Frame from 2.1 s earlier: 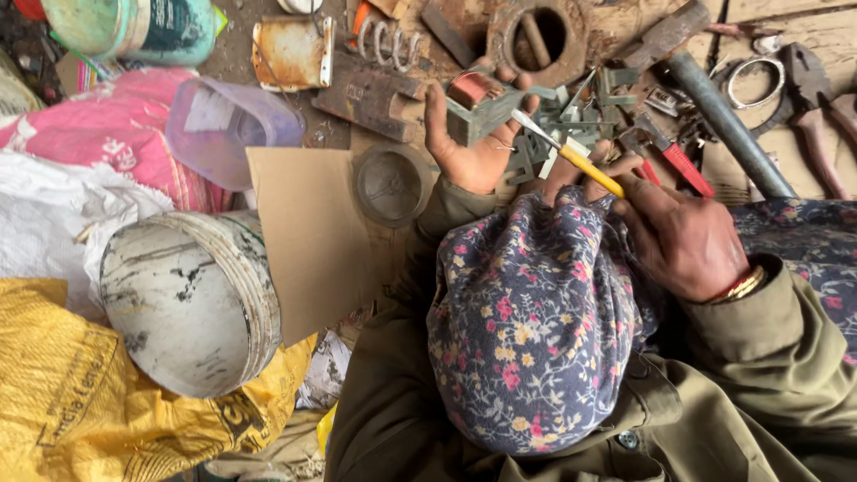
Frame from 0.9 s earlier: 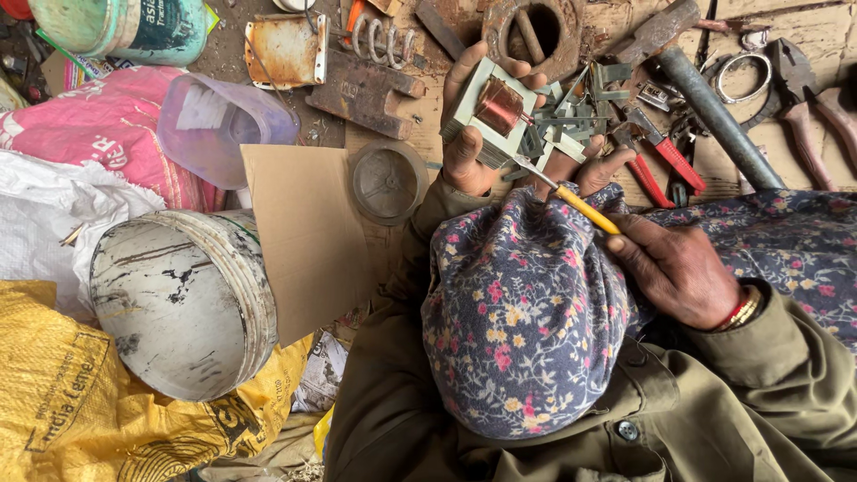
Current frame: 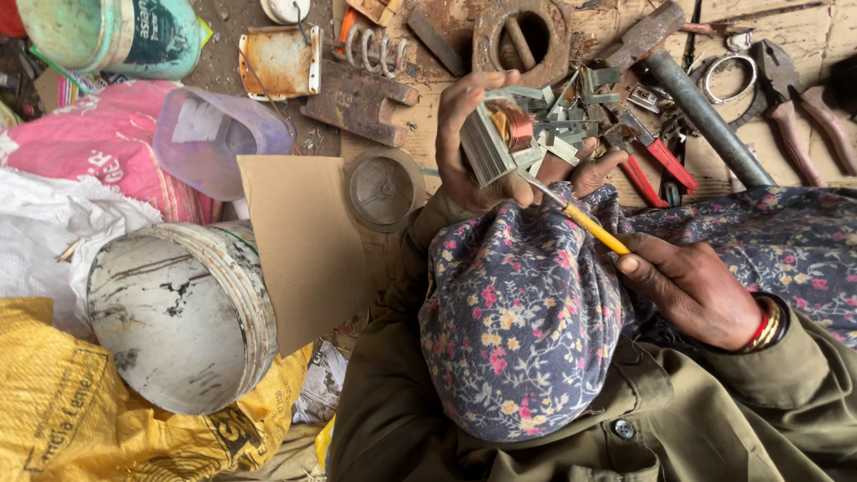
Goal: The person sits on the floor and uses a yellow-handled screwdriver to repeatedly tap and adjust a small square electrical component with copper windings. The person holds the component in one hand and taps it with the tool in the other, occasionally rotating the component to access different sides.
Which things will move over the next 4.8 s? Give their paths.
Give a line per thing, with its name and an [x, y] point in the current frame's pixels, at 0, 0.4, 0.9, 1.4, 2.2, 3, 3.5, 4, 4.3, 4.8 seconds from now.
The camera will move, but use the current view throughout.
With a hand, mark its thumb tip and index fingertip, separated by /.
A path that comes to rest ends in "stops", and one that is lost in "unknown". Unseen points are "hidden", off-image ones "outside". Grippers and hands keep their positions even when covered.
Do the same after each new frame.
small square transformer with copper windings: [498, 138] [494, 137] [496, 138] [500, 140] [476, 113] [537, 152] [544, 171] [480, 73] [472, 78] [472, 99]
yellow-handled screwdriver: [578, 217] [578, 217] [582, 215] [563, 206] [603, 207] [626, 157] [627, 158] [558, 209] [576, 159] [595, 139]
left hand: [522, 206]/[476, 90] [532, 210]/[489, 101] [535, 211]/[492, 106] [567, 182]/[496, 121] [412, 102]/[495, 70] [496, 103]/[567, 119] [536, 113]/[590, 156] [428, 44]/[488, 31] [404, 61]/[476, 32] [409, 76]/[480, 50]
right hand: [629, 266]/[616, 254] [629, 267]/[612, 264] [630, 266]/[615, 267] [594, 250]/[567, 251] [679, 221]/[663, 199] [747, 156]/[706, 127] [704, 128]/[668, 122] [655, 171]/[621, 153] [675, 144]/[646, 117] [664, 183]/[656, 152]

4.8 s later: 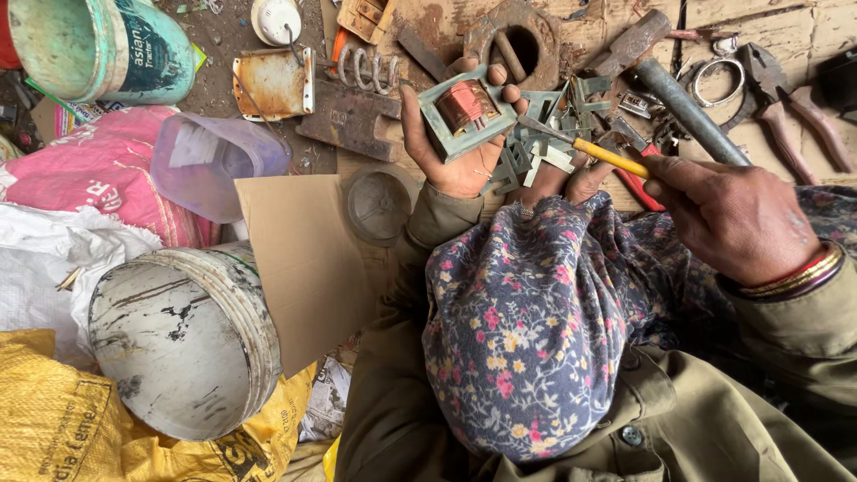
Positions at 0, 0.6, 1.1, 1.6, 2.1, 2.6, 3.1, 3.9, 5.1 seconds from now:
small square transformer with copper windings: [467, 112] [504, 126] [530, 153] [514, 153] [519, 156] [527, 133] [494, 141] [495, 138] [479, 131]
yellow-handled screwdriver: [589, 149] [562, 146] [623, 163] [611, 161] [614, 159] [572, 136] [611, 138] [566, 192] [555, 108]
left hand: [404, 92]/[473, 65] [455, 142]/[505, 62] [557, 195]/[527, 60] [500, 201]/[532, 78] [509, 209]/[531, 75] [553, 190]/[509, 55] [521, 179]/[469, 72] [452, 135]/[509, 87] [458, 126]/[470, 74]
right hand: [658, 191]/[650, 161] [602, 202]/[591, 188] [699, 186]/[692, 171] [684, 203]/[681, 182] [691, 196]/[683, 183] [612, 184]/[594, 191] [669, 167]/[672, 156] [630, 227]/[628, 203] [556, 173]/[599, 164]

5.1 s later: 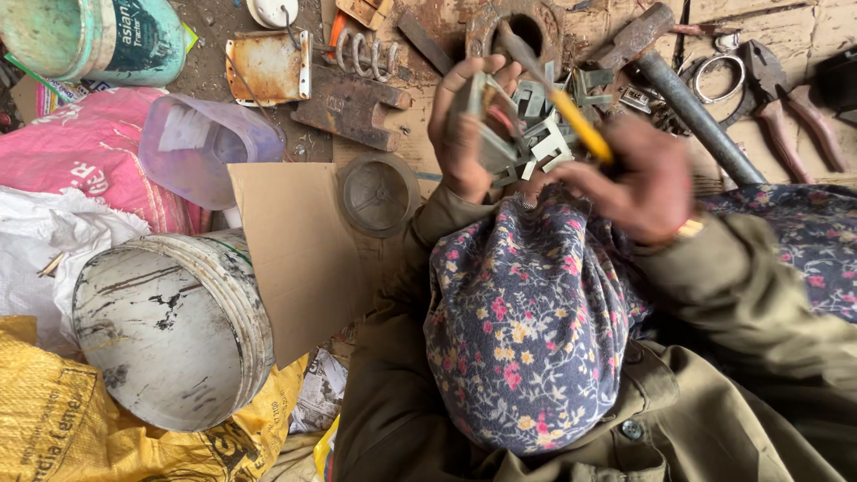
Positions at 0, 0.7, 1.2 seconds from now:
small square transformer with copper windings: [485, 123] [477, 112] [441, 102]
yellow-handled screwdriver: [562, 102] [513, 60] [547, 78]
left hand: [463, 118]/[476, 64] [439, 136]/[455, 50] [391, 136]/[418, 49]
right hand: [562, 169]/[605, 161] [498, 189]/[537, 81] [526, 216]/[557, 110]

